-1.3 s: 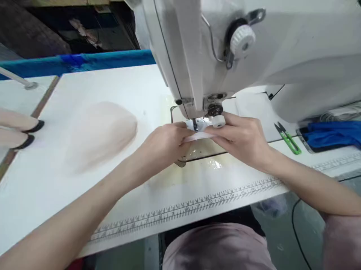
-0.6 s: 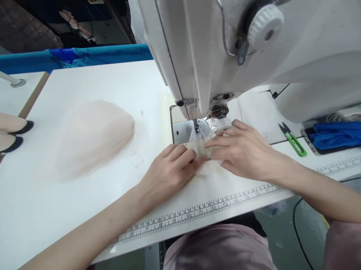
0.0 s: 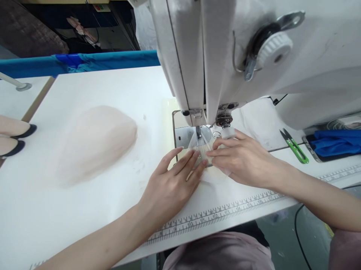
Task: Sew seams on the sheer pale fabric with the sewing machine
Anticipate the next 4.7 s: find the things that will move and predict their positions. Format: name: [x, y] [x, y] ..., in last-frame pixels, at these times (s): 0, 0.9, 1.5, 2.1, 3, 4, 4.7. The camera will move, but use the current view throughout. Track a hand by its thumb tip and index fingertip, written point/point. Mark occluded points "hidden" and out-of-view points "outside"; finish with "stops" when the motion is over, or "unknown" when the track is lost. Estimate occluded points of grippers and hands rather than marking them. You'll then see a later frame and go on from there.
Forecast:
sheer pale fabric piece: [201, 150] [199, 142] [198, 140] [199, 142] [200, 142] [199, 141] [198, 140]
left hand: [196, 173]/[207, 162] [194, 151]/[200, 146] [190, 149]/[197, 145] [196, 143]/[199, 148] [196, 156]/[204, 148] [194, 149]/[200, 143] [191, 146]/[200, 139]
right hand: [218, 159]/[220, 167] [212, 145]/[206, 145] [213, 143]/[206, 147] [207, 139]/[208, 142] [215, 146]/[209, 151] [214, 142]/[208, 147] [214, 139]/[208, 144]

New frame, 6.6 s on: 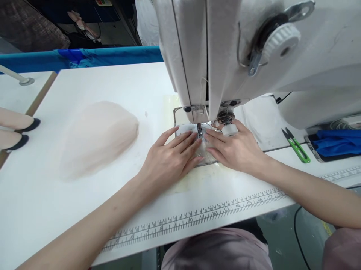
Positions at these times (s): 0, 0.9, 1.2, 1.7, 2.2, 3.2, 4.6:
sheer pale fabric piece: [201, 140] [201, 144] [202, 151] [203, 151] [203, 151] [201, 146] [199, 138]
left hand: [201, 157]/[203, 140] [196, 160]/[202, 156] [203, 166]/[202, 153] [198, 163]/[204, 152] [198, 164]/[205, 151] [197, 161]/[204, 150] [203, 154]/[198, 136]
right hand: [208, 146]/[208, 141] [211, 158]/[212, 152] [216, 149]/[211, 153] [212, 154]/[212, 159] [211, 154]/[211, 159] [211, 150]/[205, 150] [208, 145]/[206, 138]

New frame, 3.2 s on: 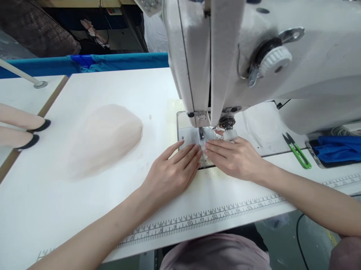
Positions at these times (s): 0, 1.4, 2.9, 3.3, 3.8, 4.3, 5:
sheer pale fabric piece: [202, 149] [201, 141] [201, 164] [204, 170] stops
left hand: [198, 163]/[205, 153] [204, 157]/[200, 139] [200, 161]/[202, 157] [202, 168]/[193, 166] [201, 166]/[198, 166] [194, 164]/[197, 167] [195, 166]/[196, 170]
right hand: [212, 153]/[206, 153] [209, 148]/[207, 141] [207, 161]/[198, 155] [203, 160]/[206, 162] [212, 158]/[209, 161] [208, 163]/[204, 159] [208, 163]/[203, 160]

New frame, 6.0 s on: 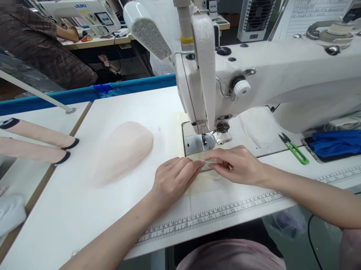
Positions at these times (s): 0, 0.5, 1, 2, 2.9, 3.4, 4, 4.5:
sheer pale fabric piece: [206, 171] [206, 171] [206, 171] [206, 172] [212, 167] [213, 162] [211, 159] [211, 157]
left hand: [200, 166]/[200, 167] [200, 165]/[200, 166] [200, 166]/[202, 166] [200, 167]/[203, 167] [207, 163]/[206, 160] [209, 168]/[212, 160] [206, 164]/[211, 155] [205, 164]/[212, 155]
right hand: [213, 164]/[206, 160] [213, 164]/[205, 160] [212, 164]/[204, 158] [213, 162]/[211, 164] [217, 153]/[214, 157] [212, 150]/[207, 145] [216, 148]/[214, 148] [216, 148]/[211, 138]

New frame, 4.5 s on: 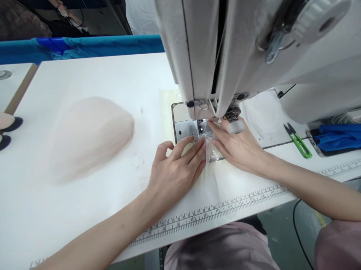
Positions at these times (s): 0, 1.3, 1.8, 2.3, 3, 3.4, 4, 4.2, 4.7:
sheer pale fabric piece: [208, 149] [207, 142] [205, 142] [206, 143] [206, 137] [206, 142] [204, 145] [204, 144] [202, 139]
left hand: [201, 157]/[209, 146] [201, 155]/[207, 141] [202, 154]/[207, 141] [201, 153]/[208, 140] [200, 134]/[205, 140] [198, 152]/[208, 145] [200, 159]/[207, 144] stops
right hand: [214, 139]/[208, 126] [212, 139]/[208, 129] [214, 138]/[208, 127] [216, 145]/[211, 141] [214, 137]/[209, 138] [217, 143]/[212, 148] [220, 144]/[212, 150] [219, 141]/[211, 148] [210, 148]/[205, 140]

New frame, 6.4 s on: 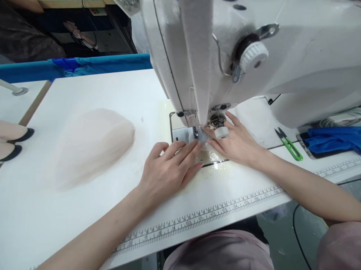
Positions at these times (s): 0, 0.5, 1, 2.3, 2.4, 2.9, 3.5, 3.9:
sheer pale fabric piece: [199, 138] [193, 143] [193, 140] [194, 138] [194, 141] stops
left hand: [199, 161]/[202, 147] [186, 151]/[185, 140] [197, 157]/[198, 144] [199, 164]/[202, 150] [199, 166]/[202, 151] [199, 167]/[202, 151] [198, 162]/[201, 147] [198, 166]/[199, 153]
right hand: [208, 139]/[208, 133] [221, 143]/[210, 146] [215, 151]/[204, 154] [214, 145]/[201, 144] [214, 147]/[202, 146] [212, 151]/[203, 148] [215, 147]/[202, 145] [218, 145]/[203, 148]

